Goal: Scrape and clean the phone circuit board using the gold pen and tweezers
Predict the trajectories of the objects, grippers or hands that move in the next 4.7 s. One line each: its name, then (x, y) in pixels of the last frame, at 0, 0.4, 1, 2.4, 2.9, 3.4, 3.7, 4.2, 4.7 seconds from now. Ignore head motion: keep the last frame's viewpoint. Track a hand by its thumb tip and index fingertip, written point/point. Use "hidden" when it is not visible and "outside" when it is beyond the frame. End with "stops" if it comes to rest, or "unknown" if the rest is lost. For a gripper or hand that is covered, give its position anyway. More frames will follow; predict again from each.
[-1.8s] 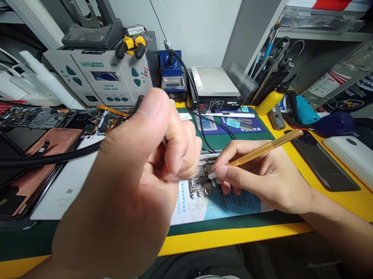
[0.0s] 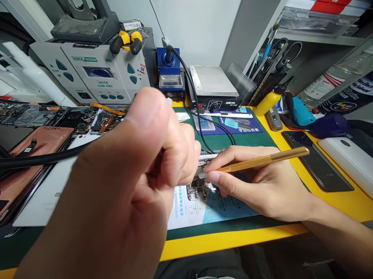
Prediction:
gold pen-shaped scraper knife: (254, 164) (251, 149) (262, 139) (262, 162) (259, 160) (259, 160) (260, 160) (261, 157) (261, 149)
right hand: (207, 177)/(209, 181) (207, 170)/(214, 168) (220, 149)/(227, 156) (210, 175)/(220, 183) (209, 176)/(218, 181) (207, 180)/(219, 181) (210, 179)/(219, 182) (217, 176)/(225, 179) (222, 165)/(230, 169)

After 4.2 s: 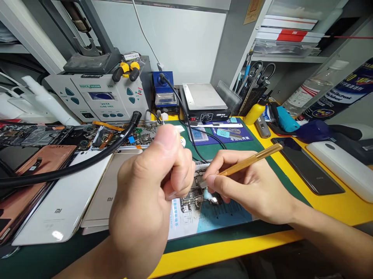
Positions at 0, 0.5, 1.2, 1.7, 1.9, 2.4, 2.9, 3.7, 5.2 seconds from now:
gold pen-shaped scraper knife: (242, 164) (241, 157) (243, 151) stops
metal tweezers: hidden (157, 161) (162, 166) (156, 153) (150, 148) (153, 153) (154, 152) (155, 147) (160, 149)
left hand: (176, 123)/(168, 193) (161, 107)/(157, 192) unknown
right hand: (205, 184)/(212, 186) (209, 173)/(216, 176) (215, 163)/(220, 169) (217, 163)/(223, 167) (216, 162)/(222, 167) (216, 160)/(222, 167) (217, 162)/(223, 169) stops

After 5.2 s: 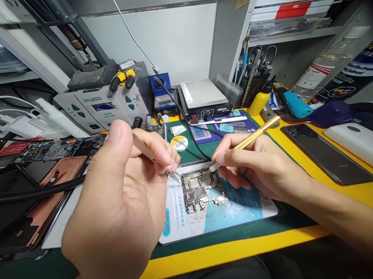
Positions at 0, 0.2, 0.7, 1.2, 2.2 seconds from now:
metal tweezers: (150, 153) (148, 153) (154, 154) (160, 157) hidden
left hand: (120, 122)/(161, 165) (119, 121)/(160, 164) (131, 120)/(167, 163) (144, 127)/(182, 169) (167, 123)/(151, 183)

